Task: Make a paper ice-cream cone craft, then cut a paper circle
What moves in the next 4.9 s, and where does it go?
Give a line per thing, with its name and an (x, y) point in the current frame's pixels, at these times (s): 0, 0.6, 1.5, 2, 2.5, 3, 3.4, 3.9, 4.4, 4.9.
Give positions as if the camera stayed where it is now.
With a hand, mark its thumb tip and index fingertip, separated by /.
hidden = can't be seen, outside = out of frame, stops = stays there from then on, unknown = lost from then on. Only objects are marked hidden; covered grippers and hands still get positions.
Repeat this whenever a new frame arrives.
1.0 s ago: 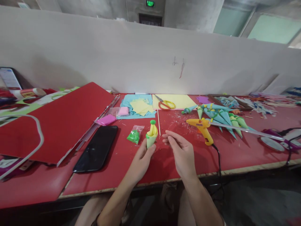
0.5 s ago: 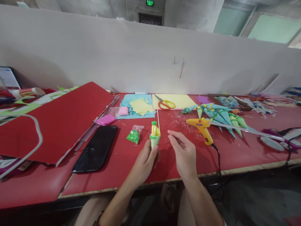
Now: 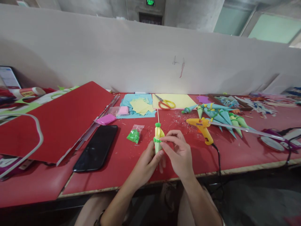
green and yellow paper ice-cream cone: (158, 139) (158, 139) (126, 124) (136, 129) (148, 138) (151, 142) (155, 143) (151, 139) (140, 131) (141, 130)
small plastic bag of green clay: (135, 135) (135, 135) (137, 134) (144, 136) (155, 141) (155, 149) (155, 153) (155, 145) (153, 141) (153, 141)
left hand: (164, 149)/(164, 147) (164, 150)/(165, 145) (134, 131)/(130, 133) (145, 140)/(140, 136) (152, 145)/(150, 140) (152, 147)/(151, 144) (154, 150)/(152, 148) (153, 146)/(149, 144) (144, 138)/(140, 140) (146, 139)/(143, 141)
right hand: (163, 142)/(160, 140) (164, 142)/(161, 139) (166, 139)/(163, 140) (165, 140)/(161, 139) (163, 141)/(161, 139) (157, 146)/(154, 144) (157, 149)/(154, 151) (167, 136)/(164, 137) (163, 139)/(162, 138) (163, 139)/(160, 135)

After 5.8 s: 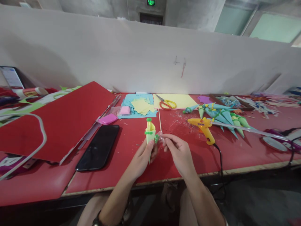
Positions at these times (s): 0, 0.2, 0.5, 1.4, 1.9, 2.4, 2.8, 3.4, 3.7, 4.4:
green and yellow paper ice-cream cone: (150, 132) (151, 133) (155, 135) (162, 138) (150, 134) (146, 131) (145, 131) (145, 132) (148, 133) (149, 133)
small plastic bag of green clay: (157, 139) (157, 139) (157, 139) (157, 139) (157, 139) (155, 142) (154, 145) (154, 145) (155, 147) (156, 150)
left hand: (155, 139)/(156, 151) (157, 139)/(158, 151) (159, 142)/(163, 152) (164, 146)/(167, 160) (149, 135)/(156, 148) (150, 137)/(156, 139) (149, 137)/(155, 141) (149, 139)/(154, 142) (152, 140)/(157, 143) (153, 140)/(158, 148)
right hand: (166, 138)/(161, 137) (167, 137)/(162, 135) (167, 138)/(164, 136) (166, 140)/(160, 136) (168, 138)/(162, 134) (166, 140)/(159, 136) (161, 144)/(157, 142) (160, 142)/(159, 134) (160, 142)/(158, 139) (163, 145)/(158, 147)

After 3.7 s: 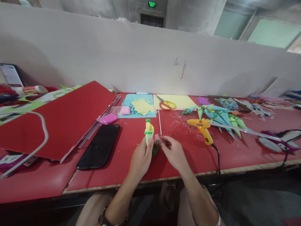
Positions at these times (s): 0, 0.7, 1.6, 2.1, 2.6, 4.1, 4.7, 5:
green and yellow paper ice-cream cone: (149, 132) (150, 132) (149, 132) (149, 132) (148, 131) (154, 133) (156, 133) (156, 134)
left hand: (152, 139)/(157, 143) (153, 140)/(158, 148) (152, 139)/(155, 149) (151, 139)/(154, 149) (151, 139)/(153, 148) (153, 139)/(151, 154) (155, 140)/(153, 154) (155, 140)/(153, 155)
right hand: (160, 141)/(158, 139) (163, 145)/(158, 147) (162, 150)/(157, 150) (170, 135)/(166, 136) (169, 135)/(166, 140) (171, 135)/(170, 135) (172, 135)/(171, 137) (175, 133)/(171, 135)

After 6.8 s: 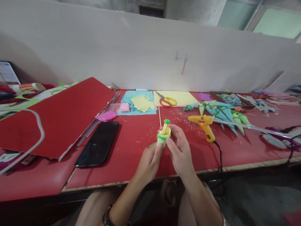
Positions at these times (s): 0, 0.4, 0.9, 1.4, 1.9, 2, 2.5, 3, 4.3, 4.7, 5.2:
green and yellow paper ice-cream cone: (163, 135) (163, 135) (155, 130) (150, 129) (152, 130) (152, 130) (154, 131) stops
small plastic bag of green clay: (153, 145) (153, 145) (161, 146) (156, 153) (156, 155) (156, 155) (157, 154) (159, 153) stops
left hand: (162, 144)/(163, 156) (162, 144)/(160, 158) (155, 139)/(155, 153) (150, 137)/(153, 148) (152, 138)/(153, 150) (152, 138)/(153, 150) (153, 140)/(152, 149) (152, 138)/(153, 149) (153, 138)/(156, 151) (153, 138)/(156, 152) (153, 138)/(152, 152)
right hand: (167, 138)/(169, 127) (165, 139)/(168, 128) (170, 138)/(165, 133) (164, 143)/(158, 147) (161, 154)/(156, 153) (162, 154)/(155, 154) (166, 136)/(163, 136) (169, 133)/(169, 139) (171, 133)/(170, 130) stops

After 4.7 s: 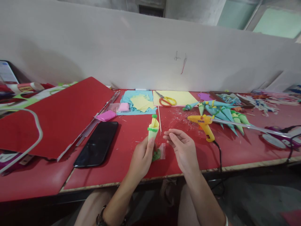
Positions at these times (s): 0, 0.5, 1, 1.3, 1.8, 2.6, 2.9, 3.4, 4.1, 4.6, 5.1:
green and yellow paper ice-cream cone: (153, 129) (154, 130) (160, 132) (161, 133) (161, 134) (161, 135) (154, 132) (151, 132) (148, 130) (148, 130) (151, 130)
left hand: (153, 138)/(155, 151) (152, 137)/(151, 152) (158, 140)/(157, 155) (159, 141)/(159, 157) (160, 142)/(160, 157) (164, 147)/(166, 141) (160, 142)/(159, 146) (157, 141)/(155, 148) (153, 139)/(152, 145) stops
right hand: (171, 132)/(170, 131) (172, 132)/(170, 130) (166, 136)/(164, 132) (166, 136)/(163, 133) (165, 136)/(169, 121) (164, 137)/(168, 122) (172, 134)/(169, 132) (166, 154)/(164, 154) (160, 151)/(155, 151) (157, 152)/(156, 155) (161, 150)/(158, 153)

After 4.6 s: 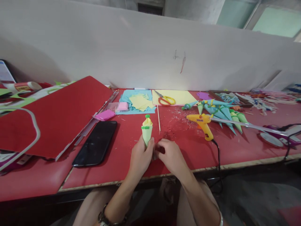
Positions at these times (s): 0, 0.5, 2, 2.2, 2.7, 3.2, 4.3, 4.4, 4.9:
right hand: (156, 151)/(155, 154) (160, 149)/(157, 152) (165, 135)/(163, 134) (167, 133)/(165, 128) (169, 131)/(166, 130) (173, 130)/(171, 130) (171, 132)/(172, 132) (171, 132)/(170, 130) (168, 132)/(167, 130)

